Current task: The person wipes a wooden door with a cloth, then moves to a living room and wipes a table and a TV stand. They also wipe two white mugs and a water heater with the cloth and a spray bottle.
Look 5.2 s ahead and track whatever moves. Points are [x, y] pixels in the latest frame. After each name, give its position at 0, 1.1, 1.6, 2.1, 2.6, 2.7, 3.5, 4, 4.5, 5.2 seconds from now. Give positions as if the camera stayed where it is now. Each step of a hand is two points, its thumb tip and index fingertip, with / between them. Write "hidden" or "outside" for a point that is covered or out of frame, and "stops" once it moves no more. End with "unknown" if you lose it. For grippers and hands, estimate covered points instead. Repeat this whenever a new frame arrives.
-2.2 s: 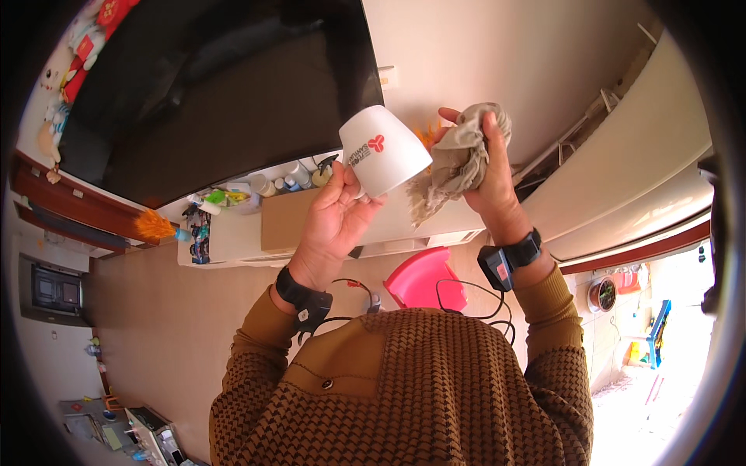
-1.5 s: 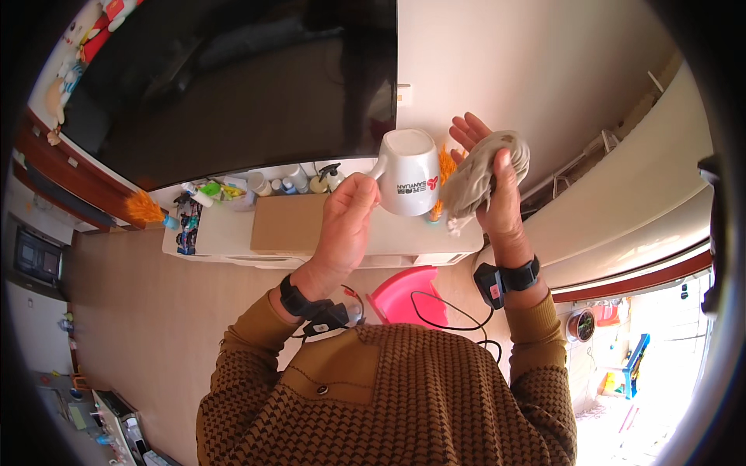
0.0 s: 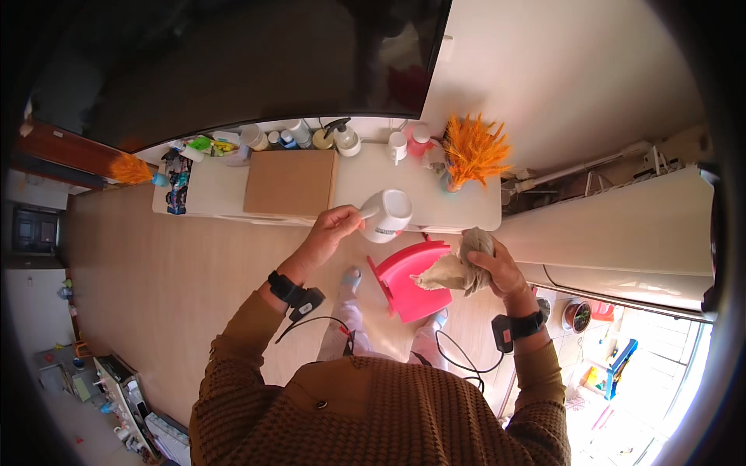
white mug with red logo: [386, 216] [371, 148] stops
beige cleaning cloth: [463, 266] [459, 310] [468, 272] [370, 247] [391, 244] [389, 267] [499, 371] [670, 284] [713, 203] hidden
left hand: [360, 217]/[362, 229] [368, 163]/[365, 162] [412, 226]/[414, 216] [374, 228]/[388, 233] [371, 239]/[385, 234] [391, 258]/[407, 251] [504, 357]/[521, 365] [677, 278]/[684, 258] [700, 217]/[711, 202] unknown
right hand: [469, 255]/[462, 238] [469, 319]/[470, 301] [485, 272]/[475, 258] [373, 250]/[399, 212] [412, 237]/[406, 229] [411, 271]/[408, 255] [457, 453]/[453, 453] [505, 437]/[501, 437] [570, 411]/[566, 411] [532, 415]/[528, 414]

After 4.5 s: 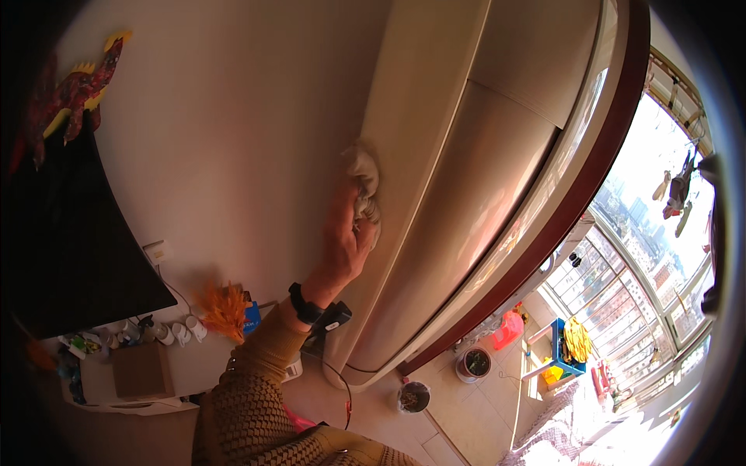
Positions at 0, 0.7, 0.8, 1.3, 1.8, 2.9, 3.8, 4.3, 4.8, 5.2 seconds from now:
beige cleaning cloth: [364, 186] [416, 57] [429, 28] [336, 240] [549, 157] [455, 409] [359, 399] [356, 400] [367, 407] [479, 433]
clear spray bottle with black trigger: [160, 332] [160, 332] [160, 332] [160, 332] [160, 332] [160, 332] [158, 330] [161, 355] [187, 378] outside
left hand: [357, 217]/[359, 189] outside [416, 7]/outside [338, 259]/[338, 232] [506, 194]/[543, 175] [466, 406]/[463, 395] [164, 327]/[154, 330] [160, 355]/[157, 352] [186, 380]/[188, 367] outside
right hand: [499, 443]/[496, 446] outside outside outside outside [479, 408]/[459, 393] [348, 397]/[347, 390] [349, 397]/[347, 391] [371, 410]/[364, 399] [480, 434]/[473, 423]

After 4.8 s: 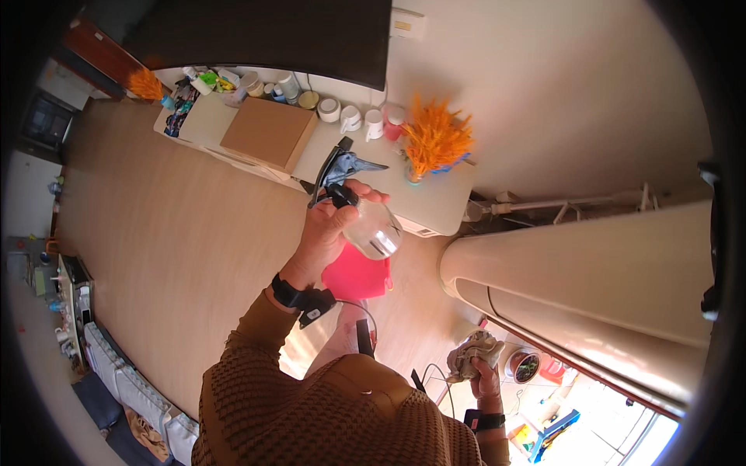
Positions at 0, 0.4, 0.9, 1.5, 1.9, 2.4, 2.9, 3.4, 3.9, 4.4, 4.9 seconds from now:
beige cleaning cloth: [473, 354] [487, 446] outside outside [503, 459] [513, 451] [523, 379] [515, 361] [534, 357] [560, 361] [563, 361]
clear spray bottle with black trigger: [361, 216] outside outside [551, 414] [547, 391] [557, 403] [518, 394] [487, 385] [511, 387] [520, 396] [501, 369]
left hand: [354, 214]/[367, 193] outside [503, 433]/[517, 417] [519, 384]/[530, 376] [521, 363]/[527, 360] [529, 378]/[538, 370] [514, 391]/[526, 376] [499, 387]/[507, 371] [518, 386]/[525, 370] [519, 395]/[520, 380] [528, 375]/[527, 361]
right hand: [475, 361]/[478, 343] [486, 448]/[494, 435] outside outside [502, 462]/[505, 455] [513, 454]/[514, 446] [529, 377]/[526, 372] [526, 361]/[522, 355] [538, 358]/[538, 351] [552, 364]/[560, 356] [554, 354]/[562, 355]

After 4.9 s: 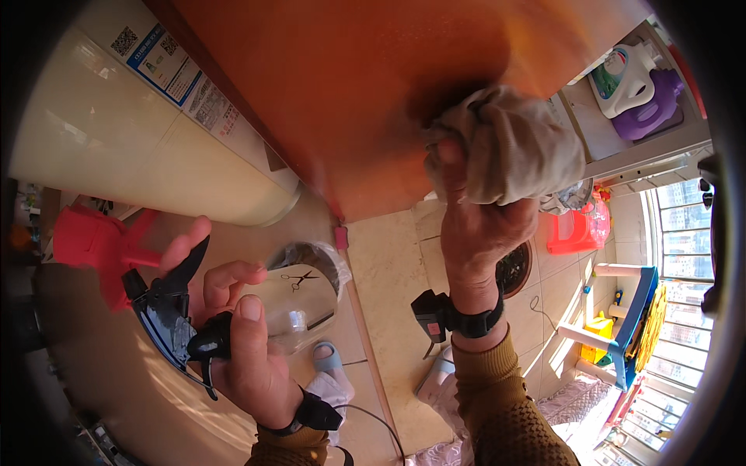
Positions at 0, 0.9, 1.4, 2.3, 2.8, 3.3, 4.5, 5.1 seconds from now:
beige cleaning cloth: [507, 146] hidden outside [351, 171] [379, 164] [438, 107] [489, 134] [396, 53]
clear spray bottle with black trigger: [256, 317] [218, 369] [249, 283] [211, 308] [218, 291] [239, 253] [285, 278] [276, 264]
left hand: [262, 304]/[188, 242] [223, 364]/[128, 317] [254, 268]/[228, 232] [206, 298]/[176, 268] [206, 284]/[181, 229] [240, 236]/[214, 178] [301, 260]/[295, 216] [293, 250]/[282, 205]

